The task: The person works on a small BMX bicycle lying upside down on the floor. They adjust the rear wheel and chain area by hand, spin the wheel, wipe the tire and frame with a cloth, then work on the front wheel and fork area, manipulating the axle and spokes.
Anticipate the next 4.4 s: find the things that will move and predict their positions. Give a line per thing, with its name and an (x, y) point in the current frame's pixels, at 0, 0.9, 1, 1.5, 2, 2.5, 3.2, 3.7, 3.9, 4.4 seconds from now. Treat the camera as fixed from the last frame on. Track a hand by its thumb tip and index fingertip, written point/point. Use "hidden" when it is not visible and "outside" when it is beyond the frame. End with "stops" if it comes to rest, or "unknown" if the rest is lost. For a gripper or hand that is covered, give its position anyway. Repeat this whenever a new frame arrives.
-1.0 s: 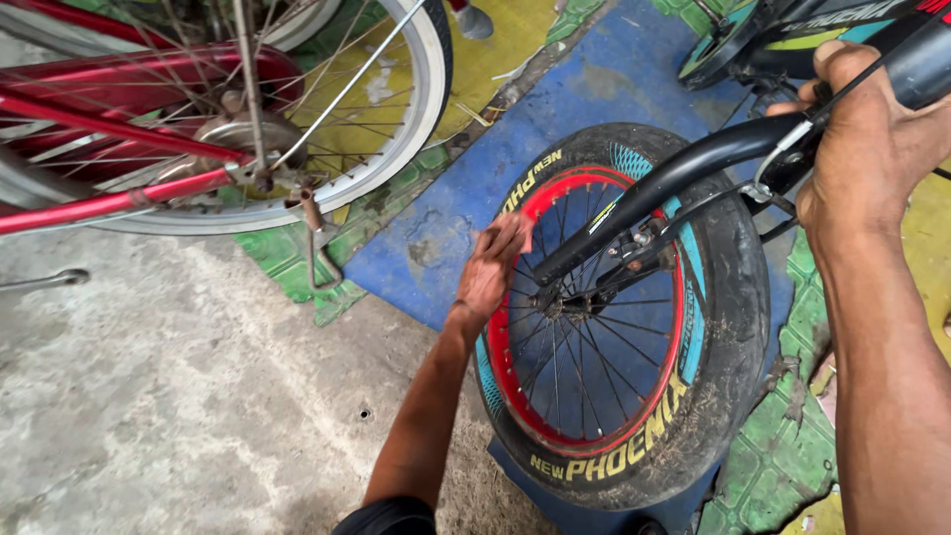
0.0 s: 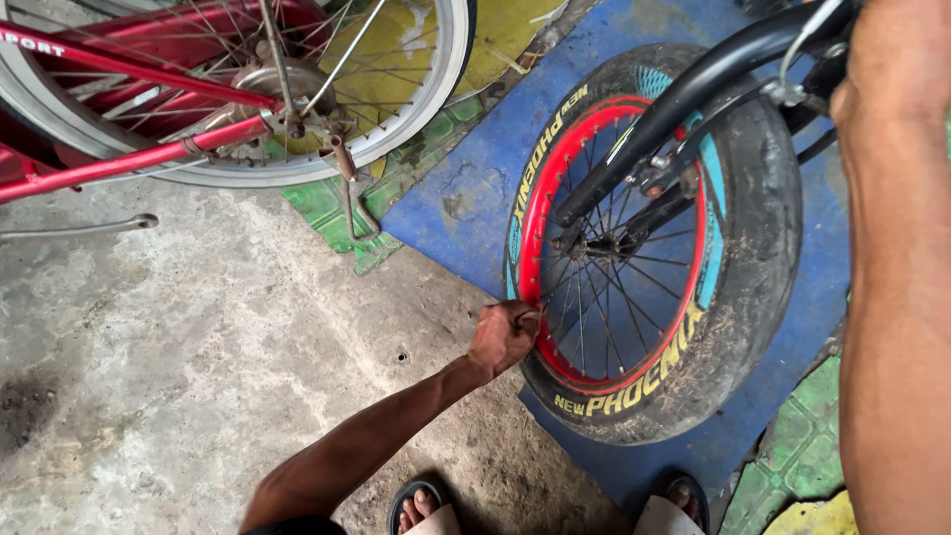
black BMX bicycle with red rim: (654, 134) (663, 124) (663, 118) (685, 118) (659, 116) (659, 114) (673, 121) (658, 121) (673, 131) (687, 123)
small dirty cloth: (526, 320) (496, 238) (505, 195) (558, 167) (531, 225) (518, 283) (559, 292) (565, 344) (519, 269) (592, 173)
left hand: (530, 318)/(533, 322) (497, 214)/(507, 222) (507, 180)/(514, 178) (557, 173)/(574, 136) (523, 248)/(551, 207) (512, 297)/(534, 278) (564, 291)/(574, 289) (568, 332)/(583, 325) (531, 251)/(533, 257) (592, 163)/(612, 122)

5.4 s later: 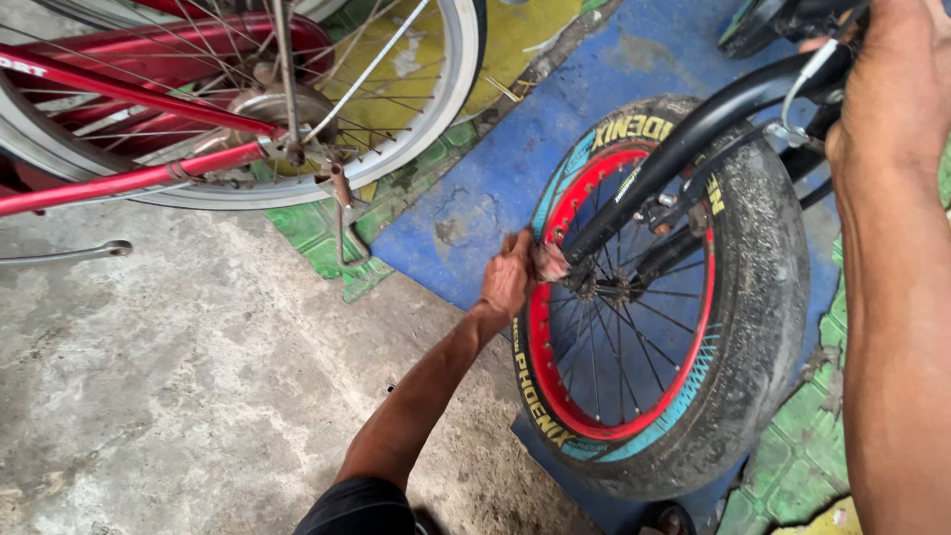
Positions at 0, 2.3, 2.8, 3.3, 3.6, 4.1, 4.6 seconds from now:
black BMX bicycle with red rim: (661, 168) hidden hidden (688, 147) (640, 156) (652, 165) (661, 151)
small dirty cloth: (548, 263) (589, 407) (562, 332) (584, 362) (593, 377) (501, 267) (534, 230)
left hand: (533, 262)/(533, 228) (574, 398)/(575, 396) (567, 312)/(565, 317) (592, 343)/(592, 360) (586, 360)/(594, 366) (501, 256)/(501, 260) (533, 242)/(545, 222)

